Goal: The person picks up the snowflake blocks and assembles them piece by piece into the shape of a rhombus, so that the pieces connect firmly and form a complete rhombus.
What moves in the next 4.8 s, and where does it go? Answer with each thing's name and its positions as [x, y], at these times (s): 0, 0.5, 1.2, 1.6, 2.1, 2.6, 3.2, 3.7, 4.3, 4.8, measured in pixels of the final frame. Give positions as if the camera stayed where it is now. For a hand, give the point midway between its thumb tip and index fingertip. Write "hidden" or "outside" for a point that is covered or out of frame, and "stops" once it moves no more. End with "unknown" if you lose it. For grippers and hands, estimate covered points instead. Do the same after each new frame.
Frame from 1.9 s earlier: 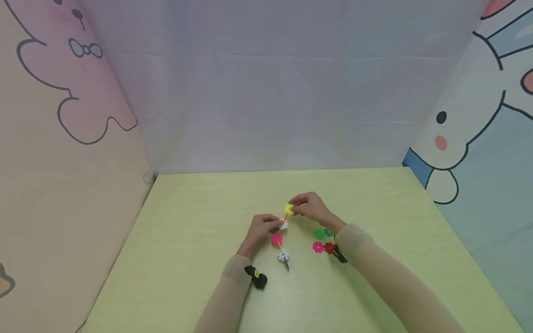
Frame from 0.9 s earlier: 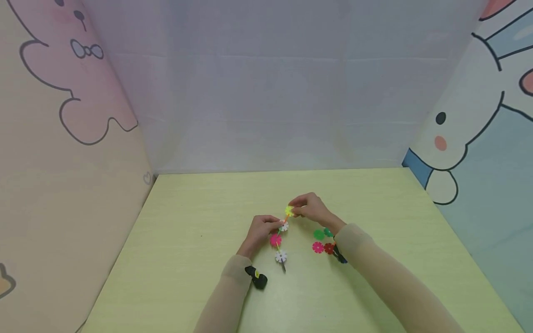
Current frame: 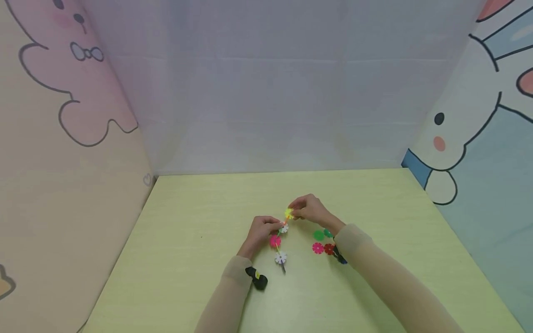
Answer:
dark brown snowflake block: hidden hidden hidden hidden hidden hidden [350, 242] [350, 242] [350, 242] [341, 234]
right hand: [289, 211] [289, 210] [283, 214] [289, 215] [307, 220] [329, 233] [345, 242] [347, 245] [349, 243] [339, 233]

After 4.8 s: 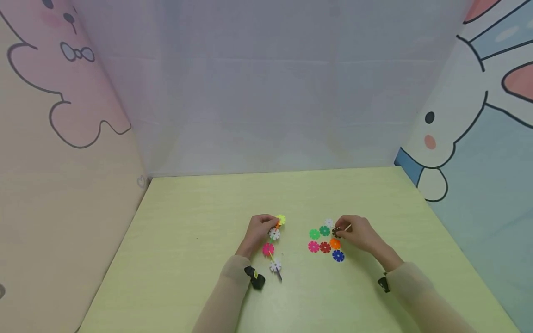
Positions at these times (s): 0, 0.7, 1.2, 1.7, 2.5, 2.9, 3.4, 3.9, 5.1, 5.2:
dark brown snowflake block: [336, 232] [299, 225] [289, 224] [284, 223] [282, 225] [282, 224] [281, 225] stops
right hand: [334, 231] [299, 227] [289, 227] [285, 227] [282, 231] [282, 231] [281, 230] [281, 231] [292, 232] [297, 230]

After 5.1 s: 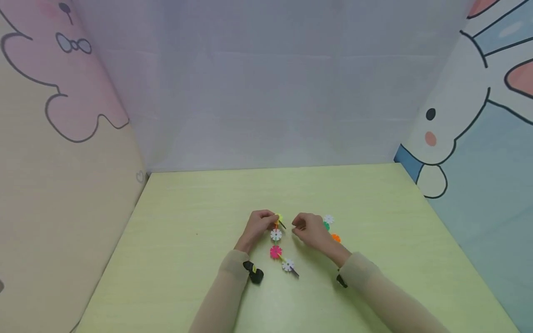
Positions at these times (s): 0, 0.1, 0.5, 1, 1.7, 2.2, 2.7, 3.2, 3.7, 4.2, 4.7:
white snowflake block: [328, 219] [328, 219] [328, 219] [334, 219] [337, 221] [319, 220] [294, 233] [291, 234] stops
right hand: [292, 228] [297, 226] [320, 221] [330, 221] [334, 222] [318, 218] [294, 233] [291, 233] stops

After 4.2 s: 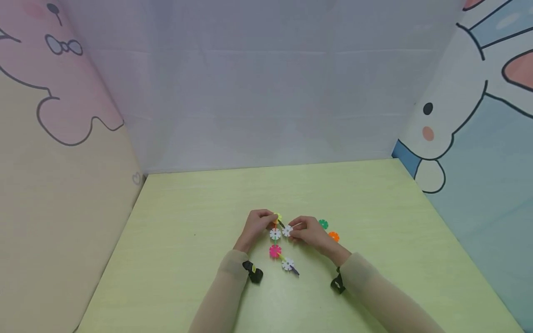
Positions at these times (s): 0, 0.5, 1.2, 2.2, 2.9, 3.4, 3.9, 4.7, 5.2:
yellow snowflake block: [278, 218] [277, 218] [278, 217] [269, 219] [259, 232] stops
white snowflake block: [287, 231] [287, 230] [285, 230] [281, 229] [274, 234] [273, 232] stops
dark green snowflake block: [323, 224] [323, 224] [323, 224] [323, 224] [323, 224] [323, 224] [323, 223] [305, 221] [283, 228]
left hand: [276, 217] [275, 217] [275, 217] [276, 222] [273, 231] [270, 230] stops
right hand: [287, 230] [287, 230] [286, 231] [283, 229] [287, 225] [319, 223] [321, 225] [305, 220] [284, 228]

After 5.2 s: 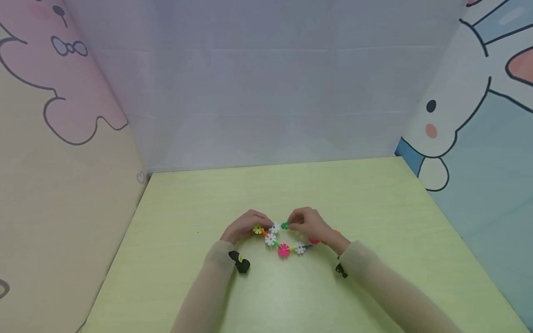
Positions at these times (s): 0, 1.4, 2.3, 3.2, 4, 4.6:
multicolored snowflake block chain: [284, 250] [282, 250] [285, 249] [284, 241] [287, 238] [290, 237]
dark green snowflake block: [286, 226] [278, 227] [276, 228] [272, 223] stops
light green snowflake block: [316, 225] [316, 225] [316, 225] [316, 225] [315, 221] [303, 206]
right hand: [287, 226] [279, 230] [279, 227] [314, 226] [315, 221] [303, 203]

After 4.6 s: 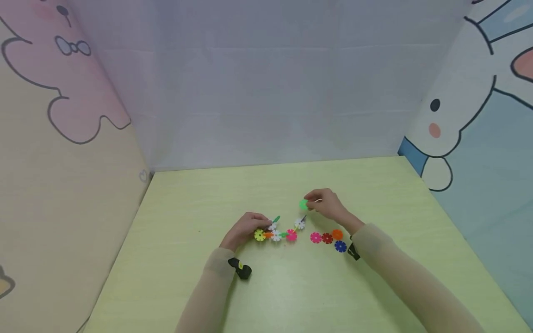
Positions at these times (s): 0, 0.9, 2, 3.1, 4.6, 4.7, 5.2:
light green snowflake block: [304, 205] [285, 214] [284, 217] [283, 219] stops
right hand: [305, 202] [286, 210] [283, 213] [281, 215] stops

